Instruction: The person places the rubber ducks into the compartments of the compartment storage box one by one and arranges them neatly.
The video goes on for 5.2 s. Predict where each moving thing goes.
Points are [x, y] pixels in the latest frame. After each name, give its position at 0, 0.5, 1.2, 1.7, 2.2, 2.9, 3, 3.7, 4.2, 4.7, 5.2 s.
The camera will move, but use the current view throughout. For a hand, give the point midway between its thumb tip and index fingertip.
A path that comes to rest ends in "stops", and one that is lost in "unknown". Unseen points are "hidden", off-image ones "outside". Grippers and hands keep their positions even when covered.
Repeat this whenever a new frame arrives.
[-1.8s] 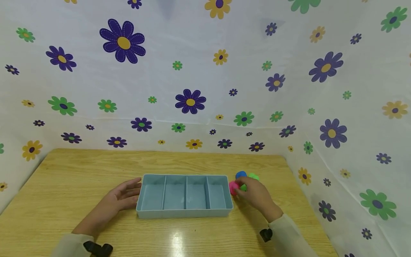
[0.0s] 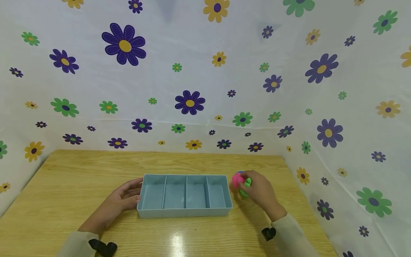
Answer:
pink rubber duck: [238, 181] [234, 174] [216, 176] [201, 178] [188, 180] [164, 185] [162, 185] [155, 188] [153, 193] stops
right hand: [240, 179] [236, 174] [218, 175] [203, 177] [191, 179] [167, 185] [165, 185] [157, 186] [154, 190] stops

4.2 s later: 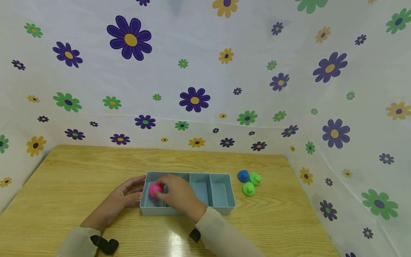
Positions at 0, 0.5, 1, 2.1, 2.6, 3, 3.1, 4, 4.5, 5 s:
right hand: [158, 187] [157, 189] [157, 189] [158, 188] [180, 174] [222, 170] [234, 170] [250, 186] stops

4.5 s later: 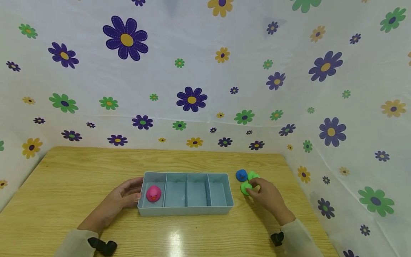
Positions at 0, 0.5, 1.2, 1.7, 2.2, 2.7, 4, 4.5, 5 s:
green rubber duck: [247, 188] [247, 188] [245, 184] [242, 181] [241, 178] [235, 174] [187, 179] [178, 184] [176, 189]
right hand: [248, 186] [248, 186] [247, 183] [244, 180] [242, 178] [236, 174] [191, 179] [181, 184] [178, 187]

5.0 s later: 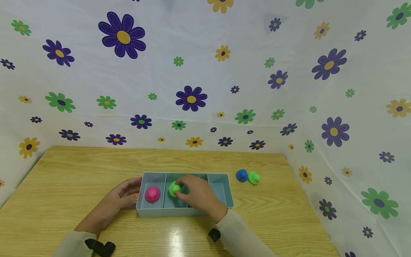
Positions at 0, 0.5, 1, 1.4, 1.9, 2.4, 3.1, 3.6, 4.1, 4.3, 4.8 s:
right hand: [177, 188] [177, 190] [176, 191] [176, 191] [177, 188] [191, 179] [234, 167] [243, 171] [243, 174] stops

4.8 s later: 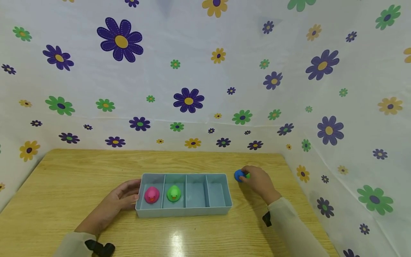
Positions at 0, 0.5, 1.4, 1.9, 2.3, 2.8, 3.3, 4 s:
blue rubber duck: [240, 176] [239, 175] [238, 172] [233, 170] [224, 171] [210, 175] [201, 182] [197, 191]
right hand: [241, 174] [241, 174] [240, 173] [236, 171] [228, 173] [213, 176] [204, 184] [199, 190]

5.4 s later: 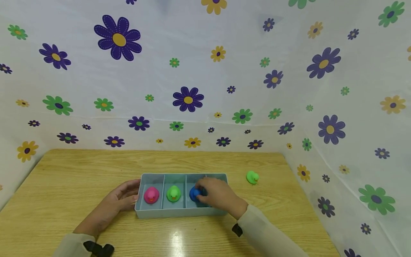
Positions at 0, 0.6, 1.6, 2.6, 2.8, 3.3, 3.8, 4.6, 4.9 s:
green rubber duck: [252, 177] [252, 177] [252, 177] [253, 179] [254, 179] [253, 179] [253, 178] [248, 175] [244, 175]
right hand: [197, 191] [204, 183] [255, 172] [253, 176] [253, 176] [254, 176] [254, 176] [249, 175] [245, 175]

